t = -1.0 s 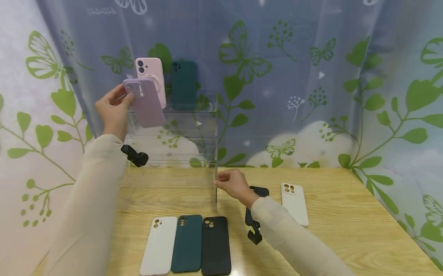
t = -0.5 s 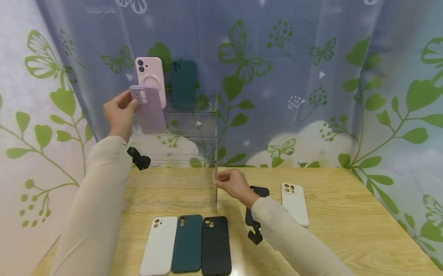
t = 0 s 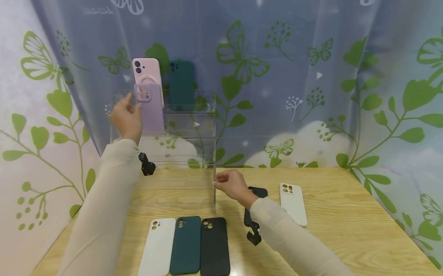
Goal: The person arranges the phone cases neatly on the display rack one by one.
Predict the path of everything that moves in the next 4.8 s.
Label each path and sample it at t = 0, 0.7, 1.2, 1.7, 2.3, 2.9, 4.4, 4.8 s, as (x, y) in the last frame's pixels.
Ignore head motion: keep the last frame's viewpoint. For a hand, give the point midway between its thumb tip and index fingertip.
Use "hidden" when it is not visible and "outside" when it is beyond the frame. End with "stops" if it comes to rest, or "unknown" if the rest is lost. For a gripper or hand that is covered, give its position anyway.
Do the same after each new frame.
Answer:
left hand: (139, 99) (155, 109) (151, 110) (139, 119) (135, 154) (151, 205) (161, 223) (160, 223)

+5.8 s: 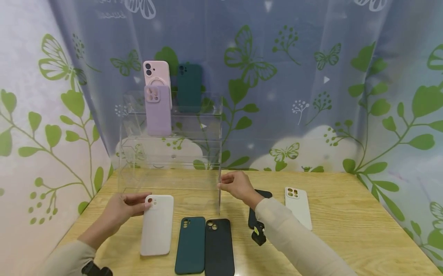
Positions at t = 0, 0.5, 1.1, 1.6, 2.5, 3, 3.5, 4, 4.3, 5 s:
white phone case: (158, 225) (159, 190) (170, 152) (177, 119) (187, 106) (189, 113) (188, 112) (192, 110) (192, 111) (187, 112)
left hand: (156, 195) (154, 164) (162, 128) (167, 99) (178, 89) (181, 95) (182, 98) (195, 108) (195, 111) (190, 112)

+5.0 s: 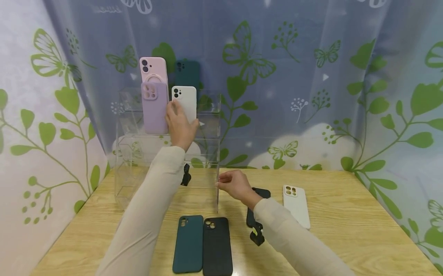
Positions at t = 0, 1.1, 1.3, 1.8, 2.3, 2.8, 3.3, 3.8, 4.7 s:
teal phone case: (188, 244) (188, 244) (188, 244) (188, 244) (188, 243) (183, 245) (181, 246) (180, 245) (163, 199)
left hand: (188, 110) (187, 123) (184, 140) (183, 198) (199, 221) (198, 223) (197, 224) (197, 222) (175, 178)

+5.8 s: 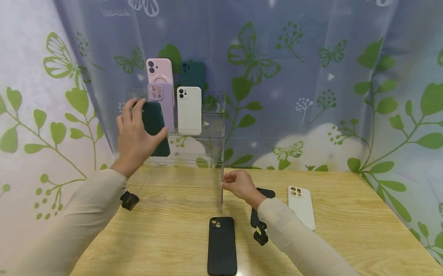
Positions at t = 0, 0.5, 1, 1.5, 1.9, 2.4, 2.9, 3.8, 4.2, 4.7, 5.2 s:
teal phone case: (154, 129) (155, 126) (160, 136) stops
black phone case: (222, 245) (222, 245) (222, 245) (222, 245) (222, 245) (222, 245) (222, 245) (222, 246) (211, 248) (211, 249) (208, 245)
left hand: (160, 115) (161, 115) (168, 123) (171, 124) (171, 126) (177, 139) (197, 191) (232, 230) (223, 229) (226, 228) (223, 224)

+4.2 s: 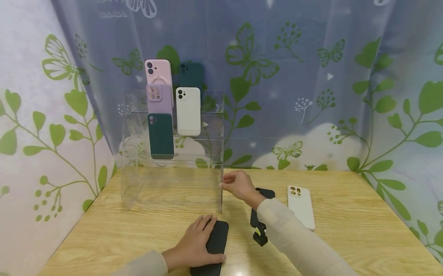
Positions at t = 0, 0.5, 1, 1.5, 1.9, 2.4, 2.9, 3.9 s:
black phone case: (210, 248) (211, 249) (208, 246) (195, 218) (187, 187) (186, 150) (186, 129) (188, 136)
left hand: (223, 229) (226, 228) (223, 224) (208, 196) (198, 167) (195, 135) (193, 118) (196, 125)

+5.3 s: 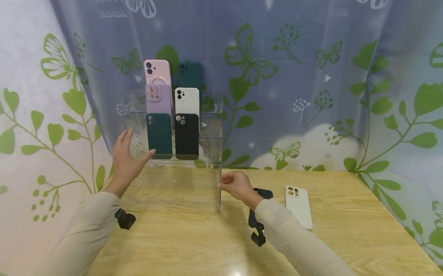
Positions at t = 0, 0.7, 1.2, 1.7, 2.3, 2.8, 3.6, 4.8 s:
black phone case: (261, 208) (261, 208) (261, 208) (261, 208) (261, 208) (261, 208) (261, 210) (245, 201)
left hand: (148, 139) (130, 166) stops
right hand: (220, 179) (220, 179) (220, 180) (224, 176) (254, 178) (253, 189) (260, 192) (249, 176)

